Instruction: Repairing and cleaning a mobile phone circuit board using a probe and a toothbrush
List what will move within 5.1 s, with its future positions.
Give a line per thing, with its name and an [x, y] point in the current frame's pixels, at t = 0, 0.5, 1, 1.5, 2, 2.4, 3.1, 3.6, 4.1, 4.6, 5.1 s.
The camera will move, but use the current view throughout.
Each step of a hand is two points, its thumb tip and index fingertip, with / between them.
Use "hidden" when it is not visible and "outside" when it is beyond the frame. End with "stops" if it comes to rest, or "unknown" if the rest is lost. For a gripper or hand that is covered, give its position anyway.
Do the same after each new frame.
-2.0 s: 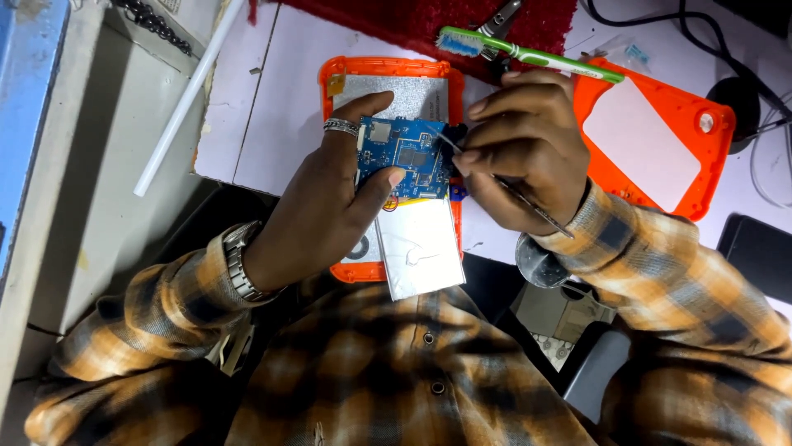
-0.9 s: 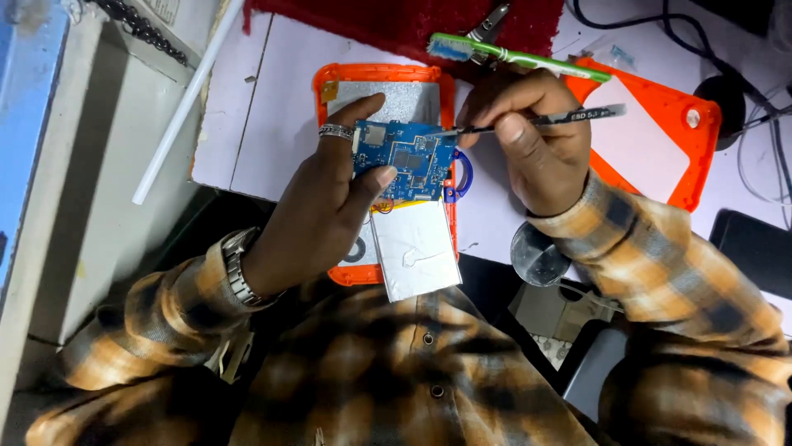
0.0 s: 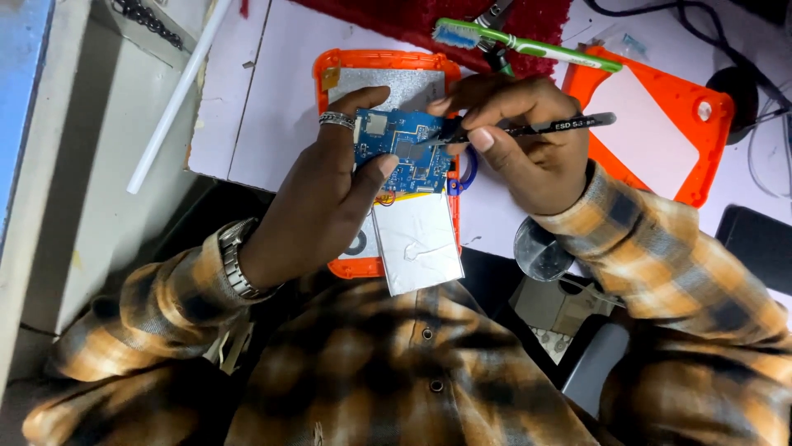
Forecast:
black-handled metal probe: [517, 131] [513, 139] [518, 135] [515, 135] [509, 141] [511, 138] [514, 138] [518, 136] [512, 139] [526, 132] [498, 141]
left hand: [389, 157]/[385, 101] [388, 158]/[379, 119] [387, 155]/[378, 114] [390, 157]/[380, 114] [389, 155]/[381, 113] [388, 155]/[381, 112] [389, 158]/[380, 123] [389, 157]/[379, 127] stops
right hand: [475, 130]/[464, 130] [475, 134]/[466, 130] [483, 132]/[474, 128] [478, 132]/[467, 128] [470, 140]/[462, 133] [474, 134]/[466, 130] [478, 136]/[467, 132] [481, 131]/[471, 125] [476, 135]/[467, 130] [493, 134]/[485, 122] [467, 151]/[454, 143]

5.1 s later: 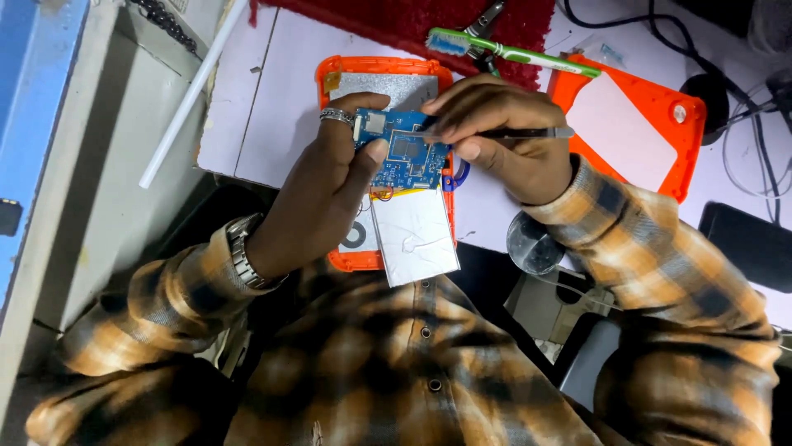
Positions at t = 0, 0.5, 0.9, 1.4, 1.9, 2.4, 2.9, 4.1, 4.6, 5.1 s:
black-handled metal probe: [489, 133] [494, 125] [508, 128] [498, 139] [496, 138] [500, 139] [506, 139] [532, 84] [541, 107] [512, 123]
left hand: [379, 145]/[378, 127] [386, 148]/[379, 121] [392, 155]/[376, 125] stops
right hand: [461, 142]/[449, 135] [462, 132]/[465, 119] [471, 132]/[475, 127] [457, 146]/[462, 142] [458, 140]/[465, 140] [458, 144]/[465, 141] [464, 141]/[471, 140] [531, 94]/[507, 100] [507, 121]/[492, 123] [522, 137]/[467, 123]

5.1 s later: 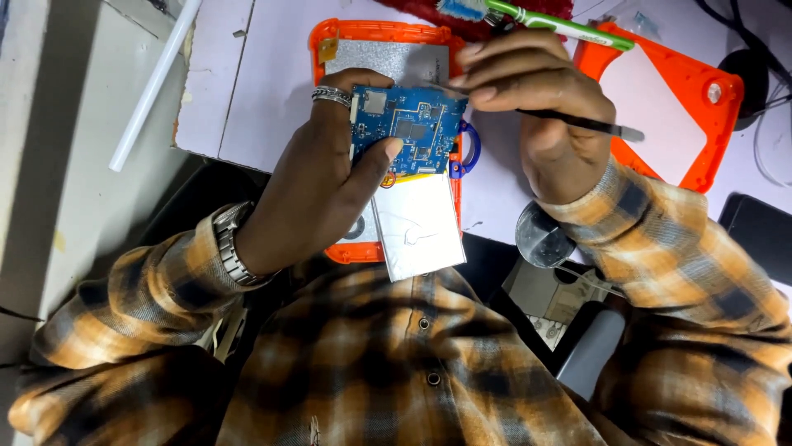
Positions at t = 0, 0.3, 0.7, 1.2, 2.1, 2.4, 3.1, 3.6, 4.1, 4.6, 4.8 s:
black-handled metal probe: [537, 111] [518, 185] [489, 176] [490, 175] [492, 170] [490, 171] [501, 172] [566, 120] [586, 120] [542, 99] [536, 98]
right hand: [550, 131]/[482, 108] [473, 147]/[504, 158] [452, 152]/[417, 134] [447, 145]/[418, 131] [445, 148]/[416, 139] [447, 147]/[414, 138] [459, 154]/[438, 136] [543, 123]/[533, 88] [623, 111]/[529, 160] [518, 137]/[497, 97] [483, 126]/[499, 93]

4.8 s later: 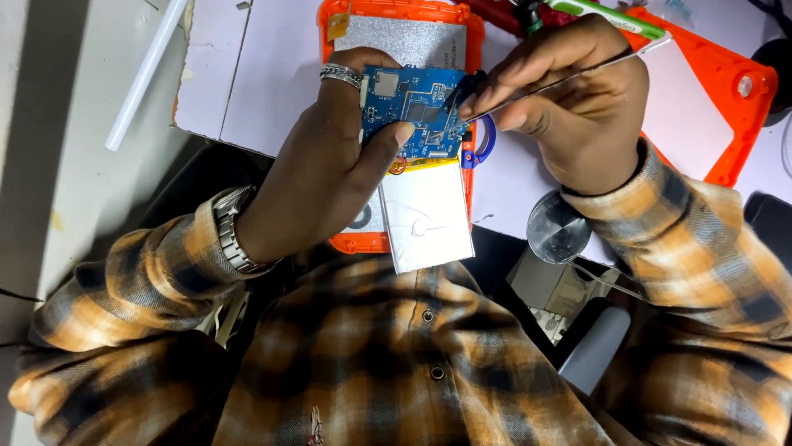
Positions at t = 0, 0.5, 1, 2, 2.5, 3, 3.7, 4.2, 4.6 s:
black-handled metal probe: [559, 82] [552, 91] [548, 91] [550, 90] [551, 87] [545, 91] [732, 32] [702, 43] [692, 46]
green and white toothbrush: [568, 4] [568, 4] [568, 4] [568, 4] [568, 4] [568, 4] hidden hidden [587, 75]
right hand: [500, 111]/[519, 75] [489, 109]/[503, 98] [485, 111]/[503, 97] [487, 107]/[510, 97] [488, 104]/[513, 92] [485, 105]/[508, 95] [636, 50]/[604, 39] [650, 43]/[645, 43] [670, 77]/[616, 84]

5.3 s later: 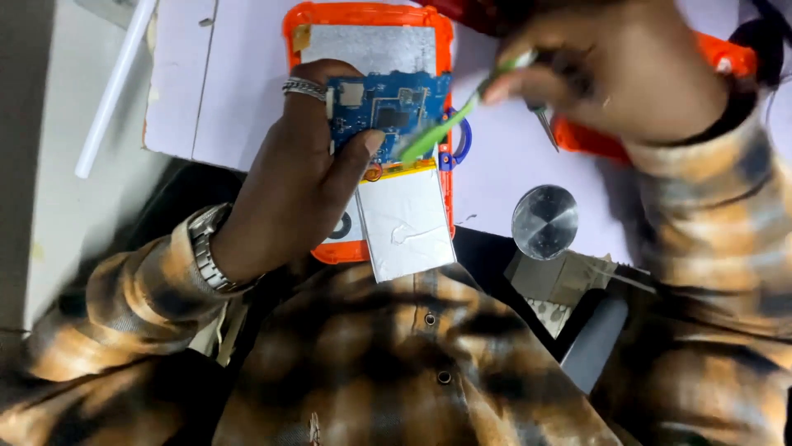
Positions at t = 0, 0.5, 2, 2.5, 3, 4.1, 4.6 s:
black-handled metal probe: [572, 77] [692, 19] [500, 96] [502, 95] stops
green and white toothbrush: [480, 97] outside stops
left hand: [373, 129]/[353, 82] [367, 131]/[350, 91] [366, 137]/[347, 95] stops
right hand: [494, 116]/[505, 99] outside [449, 113]/[445, 107] stops

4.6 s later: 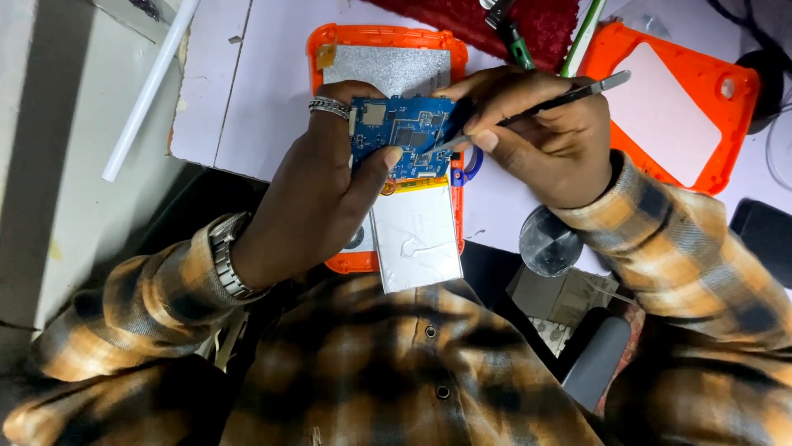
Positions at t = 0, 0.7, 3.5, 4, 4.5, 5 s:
blue circuit board: [402, 138] [402, 139] [382, 161] [390, 146] stops
black-handled metal probe: [526, 113] [527, 114] hidden [534, 169] [523, 152] [526, 153]
left hand: [394, 152]/[377, 115] [394, 151]/[376, 115] [369, 175]/[353, 140] [380, 161]/[364, 114] stops
right hand: [476, 133]/[470, 128] [478, 133]/[472, 126] outside [481, 162]/[489, 156] [473, 143]/[477, 132] [479, 144]/[480, 141]

